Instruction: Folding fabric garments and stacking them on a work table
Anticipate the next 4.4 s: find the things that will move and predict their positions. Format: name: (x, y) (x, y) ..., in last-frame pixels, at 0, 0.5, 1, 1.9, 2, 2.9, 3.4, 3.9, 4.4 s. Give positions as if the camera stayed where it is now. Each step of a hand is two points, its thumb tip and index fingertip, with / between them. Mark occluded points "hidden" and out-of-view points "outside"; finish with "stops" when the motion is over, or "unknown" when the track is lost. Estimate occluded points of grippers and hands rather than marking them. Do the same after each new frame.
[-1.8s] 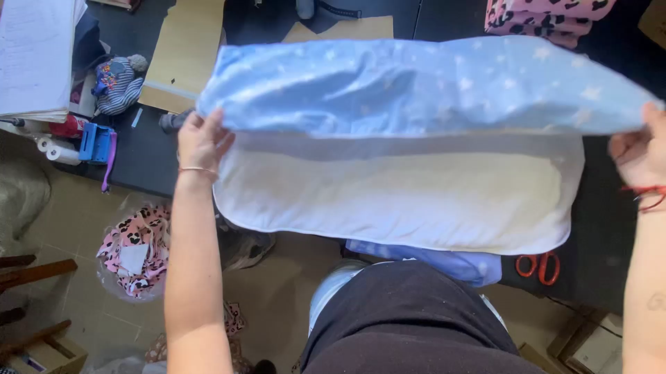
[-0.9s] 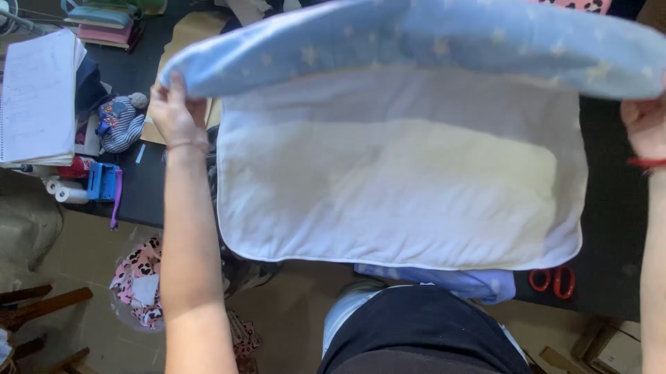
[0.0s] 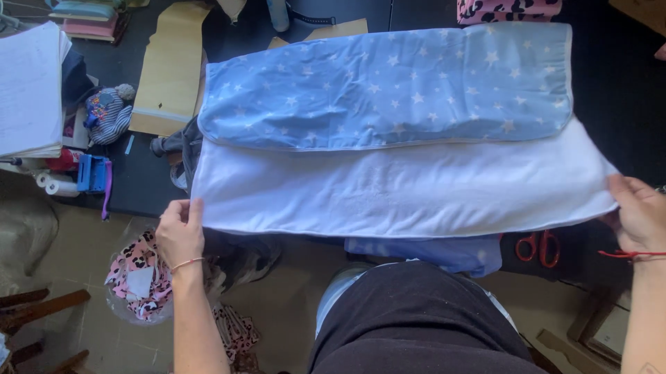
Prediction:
light blue star-print blanket with white lining: (390, 135) (412, 150) (411, 176) (398, 125) (386, 120) (371, 167) (371, 167) (383, 143) (372, 143)
left hand: (198, 199)/(196, 211) (218, 216)/(208, 217) (210, 241)/(204, 251) (180, 10)/(194, 22) (199, 51)/(212, 48) (235, 202)/(232, 204) (245, 170)/(251, 176) (247, 94)/(245, 93) (234, 112)/(226, 133)

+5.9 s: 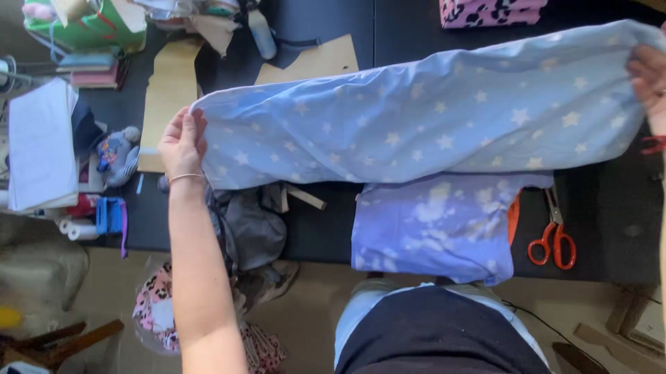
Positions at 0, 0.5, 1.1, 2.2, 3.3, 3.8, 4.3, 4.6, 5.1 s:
light blue star-print blanket with white lining: (416, 119) (406, 105) (406, 111) (404, 105) (408, 111) (405, 114) (407, 119) (407, 117) (433, 111)
left hand: (190, 114)/(191, 109) (225, 94)/(219, 93) (370, 71)/(363, 74) (383, 62)/(375, 65) (341, 86)/(322, 89) (265, 84)/(258, 87) (270, 181)/(274, 182) (268, 148)/(279, 164) (283, 144)/(286, 155)
right hand: (642, 75)/(663, 34) (608, 63)/(612, 65) (452, 60)/(441, 60) (451, 52)/(465, 59) (469, 77)/(472, 50) (496, 82)/(507, 52) (612, 162)/(605, 168) (579, 133)/(590, 138) (628, 82)/(632, 68)

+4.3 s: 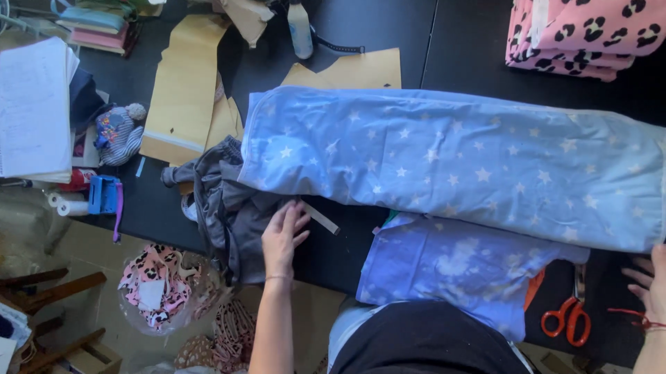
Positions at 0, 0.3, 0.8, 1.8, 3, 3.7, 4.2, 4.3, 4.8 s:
light blue star-print blanket with white lining: (453, 164) (453, 162) (488, 169) (459, 256) (536, 264) (574, 255) (515, 237) (518, 238) (536, 245)
left hand: (288, 207)/(290, 202) (291, 168)/(298, 182) (308, 167)/(307, 172) (257, 279)/(262, 264) (537, 336)/(569, 333) (504, 222)/(507, 188) (437, 162)/(431, 161) (434, 161)/(426, 163) (440, 175)/(446, 175)
right hand: (654, 243)/(641, 242) (633, 212)/(640, 216) outside (450, 265)/(460, 231) (605, 264)/(618, 237) outside (650, 181)/outside (656, 178)/outside (652, 189)/outside

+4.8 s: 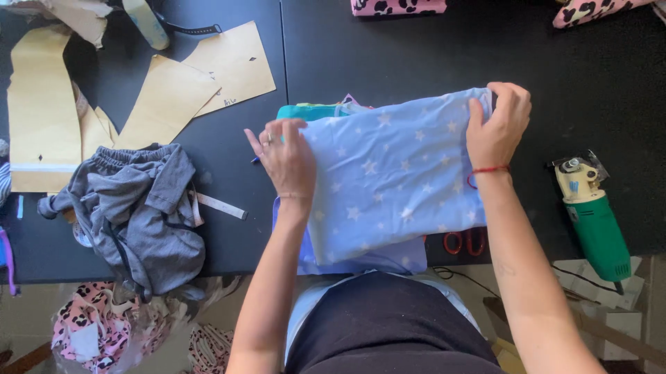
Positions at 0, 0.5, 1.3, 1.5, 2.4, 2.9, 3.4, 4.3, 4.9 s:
light blue star-print blanket with white lining: (395, 175) (399, 167) (405, 176) (411, 179) (427, 173) (371, 189) (357, 233) (332, 215) (339, 208)
left hand: (304, 134)/(306, 132) (378, 255)/(398, 209) (346, 147)/(339, 118) (348, 134)/(348, 116) (419, 103)/(385, 103) (292, 229)/(268, 193) (287, 254)/(281, 256) (275, 182)/(259, 183) (320, 185)/(296, 164)
right hand: (477, 99)/(491, 90) (467, 205)/(480, 168) (468, 197)/(482, 167) (492, 213)/(510, 192) (465, 207)/(465, 182) (432, 236)/(431, 199) (426, 256)/(431, 238) (377, 181)/(396, 172) (376, 166)/(393, 151)

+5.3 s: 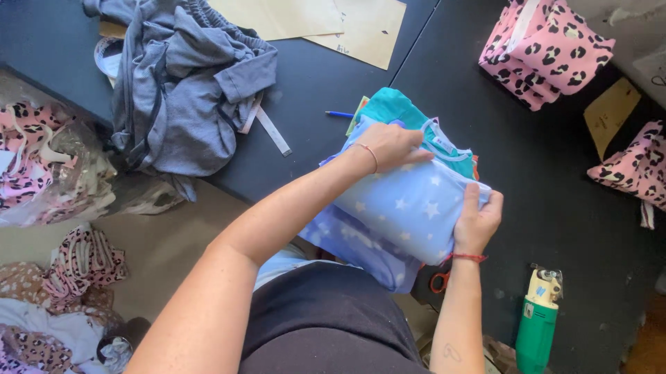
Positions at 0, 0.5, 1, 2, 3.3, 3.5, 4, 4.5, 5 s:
light blue star-print blanket with white lining: (411, 199) (402, 190) (394, 189) (396, 181) (398, 191) (403, 196) (403, 192) (398, 190) (413, 193)
left hand: (433, 156)/(411, 148) (432, 158)/(407, 150) (390, 119)/(372, 126) (380, 142)/(362, 144) (382, 130)/(357, 132) (381, 133)/(360, 136) (470, 141)/(447, 121) (416, 205)/(426, 165) (400, 221)/(398, 166)
right hand: (472, 183)/(476, 195) (423, 181)/(434, 158) (425, 179)/(436, 156) (429, 183)/(444, 162) (455, 172)/(468, 182) (456, 192)/(471, 188) (419, 239)/(437, 218) (392, 236)/(400, 226) (423, 204)/(440, 201)

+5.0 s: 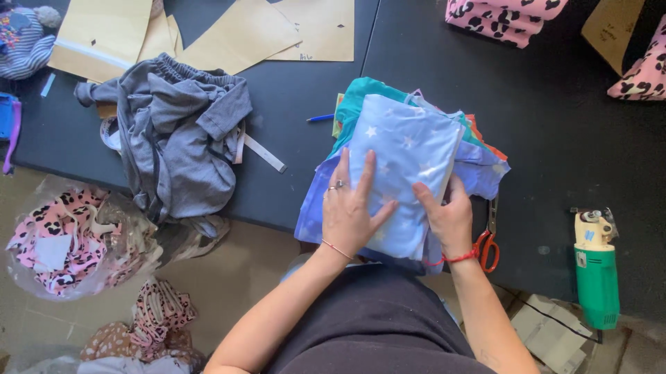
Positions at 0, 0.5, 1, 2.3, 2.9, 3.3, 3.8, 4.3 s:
light blue star-print blanket with white lining: (401, 175) (407, 177) (406, 177) (404, 176) (404, 177) (354, 161) (376, 172) (434, 194)
left hand: (396, 205)/(373, 154) (413, 224)/(390, 160) (440, 211)/(440, 157) (432, 251)/(436, 187) (410, 259)/(436, 205) (242, 179)/(239, 167) (248, 163)/(233, 165) (250, 169)/(236, 155)
right hand: (414, 183)/(435, 174) (445, 173)/(455, 171) (457, 188)/(452, 185) (447, 200)/(457, 196) (437, 204)/(448, 197) (429, 202)/(440, 196) (478, 196)/(509, 165) (619, 253)/(638, 236)

